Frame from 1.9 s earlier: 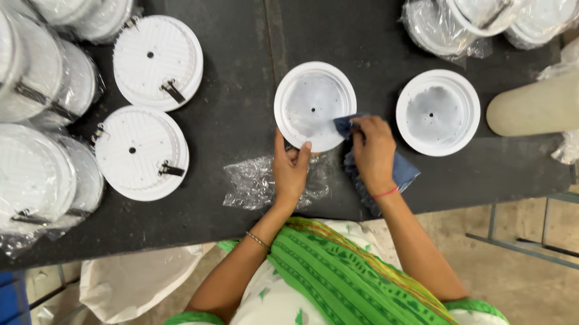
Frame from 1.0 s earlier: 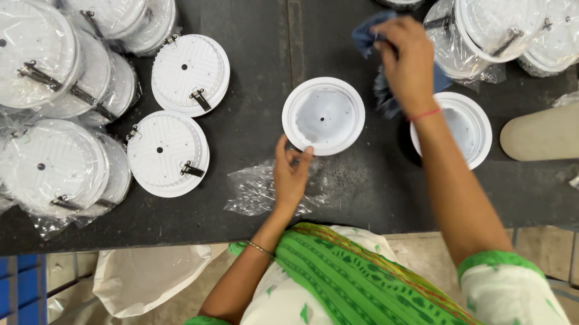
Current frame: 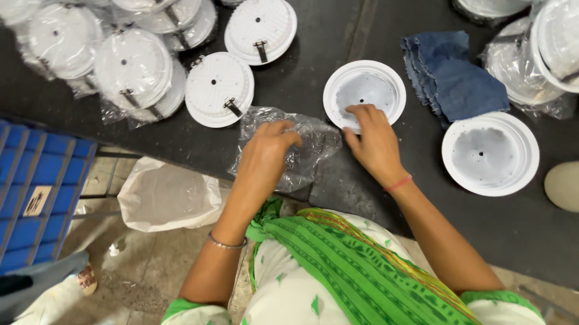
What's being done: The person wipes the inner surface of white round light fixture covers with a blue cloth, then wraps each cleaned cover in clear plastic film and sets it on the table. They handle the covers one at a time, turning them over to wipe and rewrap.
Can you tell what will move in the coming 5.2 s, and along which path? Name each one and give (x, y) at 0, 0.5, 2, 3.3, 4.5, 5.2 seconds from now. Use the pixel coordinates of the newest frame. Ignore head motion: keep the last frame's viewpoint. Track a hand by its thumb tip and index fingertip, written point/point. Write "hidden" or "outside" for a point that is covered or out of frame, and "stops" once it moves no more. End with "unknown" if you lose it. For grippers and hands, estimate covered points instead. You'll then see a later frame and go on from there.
white round light cover: (364, 97) (443, 88) (425, 161) (436, 162) (412, 144) (388, 135)
clear plastic bag: (288, 149) (312, 147) (370, 135) (367, 143) (389, 92) (378, 126)
left hand: (276, 153)/(294, 142) (319, 144)/(332, 124) (401, 174)/(435, 143) (421, 145)/(440, 123) (363, 145)/(362, 149) (396, 178)/(387, 181)
right hand: (346, 135)/(349, 114) (478, 94)/(472, 80) (450, 188)/(437, 169) (443, 198)/(436, 167) (424, 174)/(418, 149) (408, 157)/(396, 151)

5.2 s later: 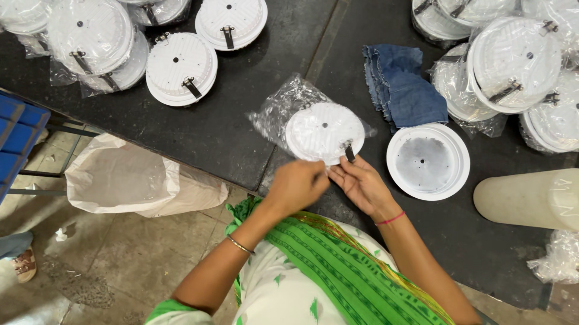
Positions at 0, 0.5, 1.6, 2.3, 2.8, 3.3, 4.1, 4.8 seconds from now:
white round light cover: (325, 134) (298, 124) (283, 120) (306, 143) (325, 171) (330, 188) (331, 189) (332, 196)
clear plastic bag: (303, 116) (296, 123) (291, 126) (313, 151) (330, 143) (338, 159) (337, 168) (334, 179)
left hand: (325, 174)/(318, 177) (308, 186)/(303, 185) (281, 170)/(293, 122) (328, 179)/(338, 150) (309, 139)/(331, 141) (304, 121)/(328, 120) (329, 158)/(330, 149) (330, 166)/(331, 161)
right hand: (344, 159)/(335, 152) (321, 151)/(314, 138) (293, 186)/(292, 158) (345, 219)/(346, 219) (393, 157)/(388, 151) (363, 153)/(346, 156) (358, 172)/(346, 152) (352, 178)/(338, 158)

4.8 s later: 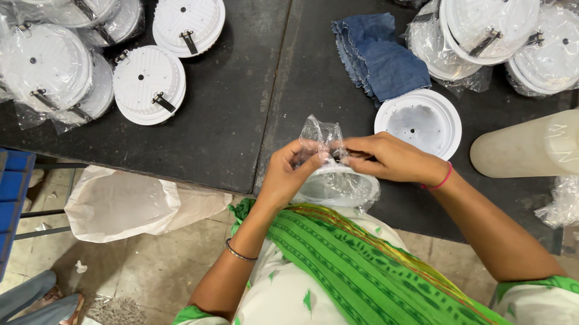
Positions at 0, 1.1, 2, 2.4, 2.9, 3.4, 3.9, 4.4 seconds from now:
white round light cover: (333, 187) (334, 190) (336, 188) (339, 185) (341, 185) (332, 185) (335, 169) (341, 114)
clear plastic bag: (332, 169) (339, 179) (339, 184) (341, 181) (341, 183) (332, 183) (335, 169) (344, 112)
left hand: (325, 157)/(326, 152) (356, 224)/(353, 167) (328, 169)/(344, 163) (349, 183)/(340, 164) (346, 174)/(336, 154) (325, 164)/(323, 145) (330, 137)/(320, 110) (227, 155)/(231, 143)
right hand: (350, 164)/(332, 147) (346, 154)/(338, 147) (346, 158)/(343, 153) (345, 156)/(341, 155) (352, 163)/(347, 158) (336, 175)/(330, 152) (353, 146)/(349, 135) (316, 121)/(285, 130)

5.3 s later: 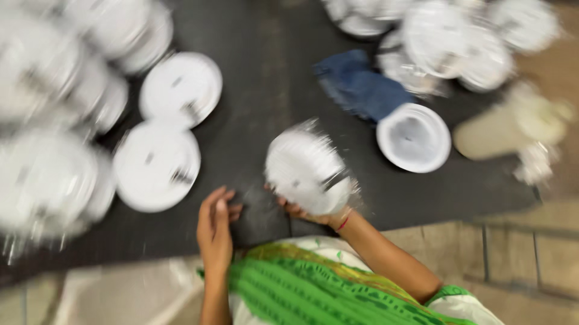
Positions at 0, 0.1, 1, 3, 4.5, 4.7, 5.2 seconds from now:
white round light cover: (308, 172) (301, 185) outside hidden (519, 71) stops
white round light cover: (413, 137) (413, 137) (413, 137) (364, 162) (299, 163) stops
blue cloth: (362, 86) (362, 86) (362, 86) (362, 86) (364, 117) (358, 165) (339, 185)
clear plastic bag: (309, 170) (307, 191) outside hidden (519, 71) stops
left hand: (220, 203)/(223, 191) (225, 197)/(230, 186) (306, 171)/(300, 166) (342, 170)/(341, 167) (303, 148)/(299, 133) (332, 143)/(338, 137) (337, 148)/(341, 149)
right hand: (297, 170)/(274, 179) (305, 171)/(288, 174) outside unknown

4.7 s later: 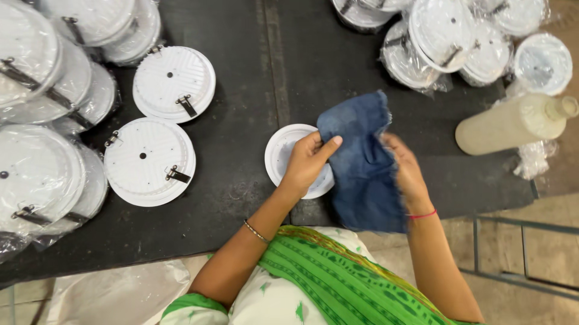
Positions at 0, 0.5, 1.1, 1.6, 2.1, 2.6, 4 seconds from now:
blue cloth: (364, 162) (345, 183) (380, 179) (354, 191) (351, 138) (331, 138) (373, 189)
left hand: (339, 140)/(343, 133) (345, 146)/(347, 146) (294, 161)/(285, 139) (279, 162)/(272, 142) (280, 152)/(276, 135) (282, 150)/(277, 137) (270, 143)/(271, 132)
right hand: (387, 139)/(379, 128) (359, 171)/(358, 155) (387, 156)/(399, 147) (342, 185)/(340, 173) (322, 129)/(311, 117) (299, 140)/(287, 119) (352, 193)/(336, 174)

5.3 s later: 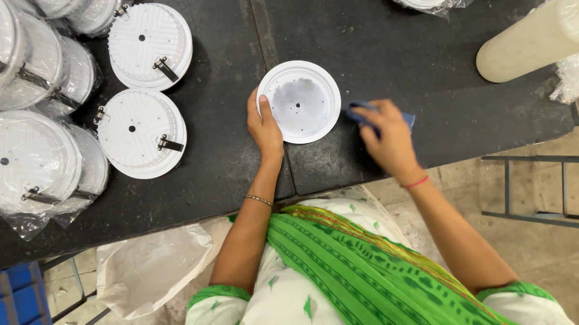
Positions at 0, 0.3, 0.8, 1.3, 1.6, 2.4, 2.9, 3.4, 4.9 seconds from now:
white round light cover: (299, 102) (298, 102) (299, 103) (297, 101) (299, 98) (363, 83) stops
blue cloth: (378, 122) (376, 137) (377, 128) (377, 137) (404, 128) (431, 69) stops
clear plastic bag: hidden hidden hidden hidden hidden outside (573, 9) outside outside
left hand: (261, 98)/(262, 87) (262, 97)/(261, 87) (262, 96)/(262, 86) (261, 95)/(261, 85) (267, 92)/(267, 83) (360, 51)/(345, 39) (545, 104)/(547, 99) (547, 101)/(548, 95) outside
right hand: (364, 128)/(354, 110) (345, 139)/(334, 122) (352, 128)/(337, 111) (351, 142)/(336, 125) (385, 130)/(370, 114) (576, 82)/(576, 76) outside outside outside

